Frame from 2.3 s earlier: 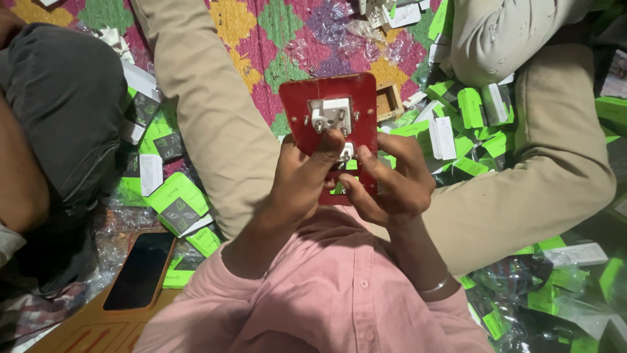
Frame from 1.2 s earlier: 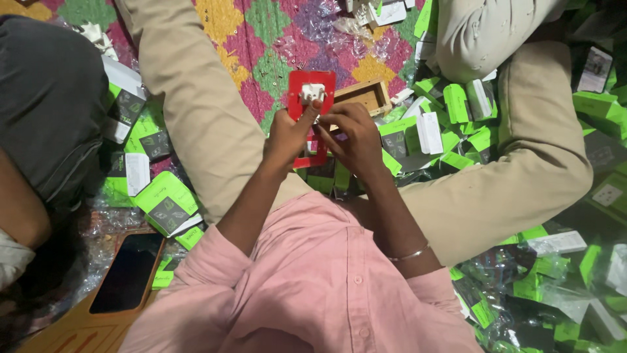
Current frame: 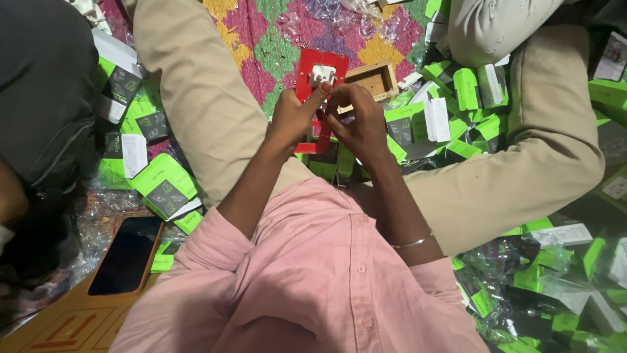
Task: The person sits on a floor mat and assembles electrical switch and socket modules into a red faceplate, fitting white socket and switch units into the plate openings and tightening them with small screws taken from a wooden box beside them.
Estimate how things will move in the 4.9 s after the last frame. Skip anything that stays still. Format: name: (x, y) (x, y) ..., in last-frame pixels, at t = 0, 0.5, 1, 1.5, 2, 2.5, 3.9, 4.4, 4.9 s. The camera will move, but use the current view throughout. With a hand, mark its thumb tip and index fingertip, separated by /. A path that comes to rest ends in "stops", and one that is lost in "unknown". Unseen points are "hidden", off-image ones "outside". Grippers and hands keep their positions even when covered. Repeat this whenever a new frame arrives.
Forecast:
red faceplate with white socket: (317, 101) (315, 100) (314, 97) (322, 90) (299, 86) (314, 76) (293, 84) (260, 85) (256, 105)
left hand: (328, 85)/(330, 96) (325, 84)/(325, 102) (328, 87)/(316, 105) (336, 94)/(319, 96) (287, 62)/(302, 75) (320, 85)/(318, 71) (282, 71)/(291, 54) (218, 69)/(242, 55) (208, 91)/(231, 73)
right hand: (327, 113)/(333, 94) (331, 114)/(335, 85) (325, 108)/(332, 97) (335, 98)/(329, 109) (359, 83)/(354, 92) (348, 96)/(346, 87) (319, 133)/(341, 71) (353, 81)/(377, 48) (374, 20)/(387, 4)

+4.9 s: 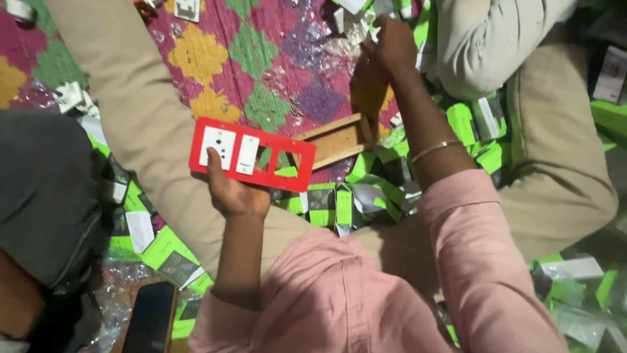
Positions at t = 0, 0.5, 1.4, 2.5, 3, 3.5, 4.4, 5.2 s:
red faceplate with white socket: (253, 154) (273, 148) (302, 128) (308, 140) (315, 153) (323, 164) (316, 152) (206, 124)
white switch module: (375, 33) (385, 53) (333, 128) (353, 142) (377, 154) (345, 176) (333, 165) (219, 122)
left hand: (204, 152)/(224, 124) (243, 145)/(254, 122) (290, 133)/(299, 113) (273, 148)/(298, 112) (251, 172)/(301, 118) (279, 179)/(316, 122) (324, 175)/(326, 129) (217, 140)/(196, 106)
right hand: (361, 42)/(373, 25) (396, 71)/(390, 63) (343, 149)/(342, 137) (376, 148)/(365, 135) (398, 154)/(394, 138) (363, 172)/(366, 157) (328, 192)/(345, 150) (322, 92)/(323, 88)

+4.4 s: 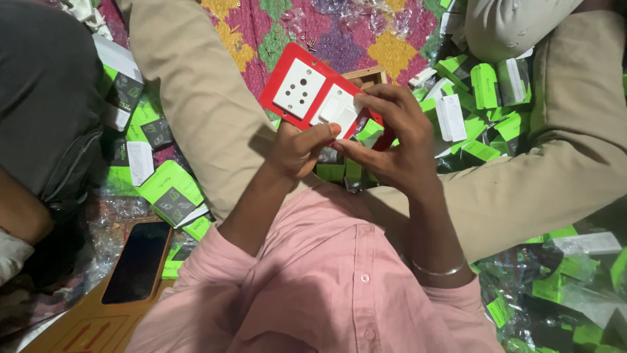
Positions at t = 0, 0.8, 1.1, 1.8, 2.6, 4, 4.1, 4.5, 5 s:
red faceplate with white socket: (328, 102) (216, 66) (223, 74) (264, 78) (312, 87) (222, 78) (226, 79) (233, 80) (264, 74)
white switch module: (345, 118) (231, 66) (237, 74) (278, 81) (327, 96) (238, 79) (242, 82) (248, 84) (283, 82)
left hand: (334, 128)/(341, 83) (227, 83)/(209, 47) (231, 92)/(210, 53) (271, 96)/(260, 62) (323, 109)/(324, 81) (228, 99)/(216, 67) (231, 101)/(218, 64) (236, 101)/(228, 65) (264, 93)/(263, 65)
right hand: (337, 145)/(359, 99) (340, 53)/(341, 50) (321, 62)/(324, 59) (343, 66)/(346, 55) (340, 98)/(342, 91) (330, 52)/(329, 48) (326, 52)/(325, 47) (326, 51)/(332, 49) (393, 58)/(394, 40)

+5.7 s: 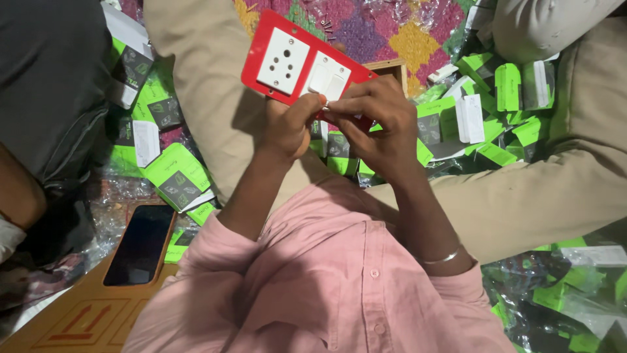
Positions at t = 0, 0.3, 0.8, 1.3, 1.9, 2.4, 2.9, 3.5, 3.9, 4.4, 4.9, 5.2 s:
red faceplate with white socket: (315, 72) (316, 71) (323, 74) (314, 68) (338, 91) (339, 113) (333, 116) (340, 115) (283, 39) (117, 14) (112, 25) (107, 26)
white switch module: (335, 85) (336, 84) (342, 88) (333, 80) (353, 94) (345, 113) (339, 115) (347, 114) (283, 39) (125, 16) (119, 23) (111, 22)
left hand: (317, 100)/(317, 70) (319, 96)/(319, 64) (327, 102)/(330, 87) (315, 90)/(315, 70) (336, 182)/(338, 155) (306, 160)/(345, 137) (299, 161)/(340, 138) (330, 154)/(352, 128) (283, 88)/(268, 48) (132, 76)/(95, 33) (130, 87)/(89, 48) (118, 84)/(82, 47)
right hand: (331, 117)/(334, 104) (335, 119)/(333, 103) (333, 118)/(341, 113) (378, 85)/(404, 65) (415, 67)/(401, 90) (400, 80)/(389, 100) (384, 78)/(376, 97) (391, 75)/(381, 91) (374, 29)/(355, 50) (294, 40)/(295, 39) (308, 55)/(307, 51) (344, 35)/(343, 29)

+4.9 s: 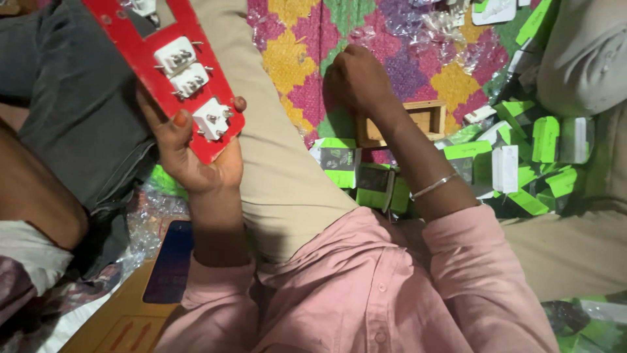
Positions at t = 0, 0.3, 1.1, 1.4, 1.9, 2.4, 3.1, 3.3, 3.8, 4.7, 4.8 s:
red faceplate with white socket: (168, 57) (163, 56) (165, 60) (179, 59) (268, 65) (374, 106) (381, 107) (380, 103) stops
white switch module: (175, 55) (167, 53) (166, 50) (180, 51) (275, 65) (376, 105) (383, 105) stops
left hand: (181, 118)/(144, 76) (170, 114)/(137, 74) (170, 112)/(141, 74) (182, 113)/(153, 72) (262, 114)/(246, 67) (349, 129)/(359, 94) (358, 125)/(365, 95) (359, 121)/(363, 92) stops
right hand: (339, 72)/(338, 67) (377, 56)/(377, 49) (355, 83)/(356, 78) (341, 106)/(339, 104) (337, 101)/(343, 99) (402, 123)/(409, 111) (398, 118)/(401, 109) (399, 119)/(404, 109) (392, 116)/(397, 105) stops

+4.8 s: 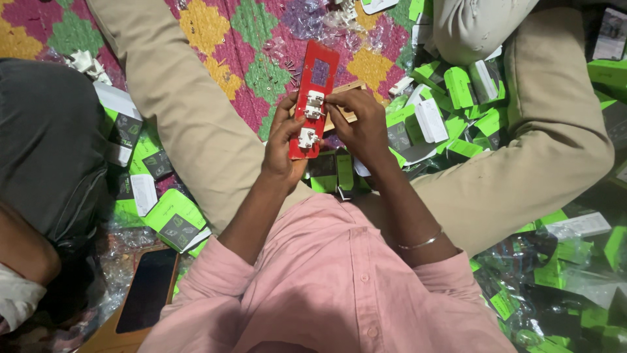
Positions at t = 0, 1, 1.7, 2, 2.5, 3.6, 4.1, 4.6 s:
left hand: (300, 118)/(299, 94) (304, 121)/(304, 96) stops
right hand: (327, 107)/(328, 98) (331, 100)/(334, 103) (334, 99)/(340, 110) (336, 98)/(341, 109) (334, 107)/(340, 104) (330, 102)/(334, 102) (330, 109)/(334, 102) (331, 108)/(337, 100)

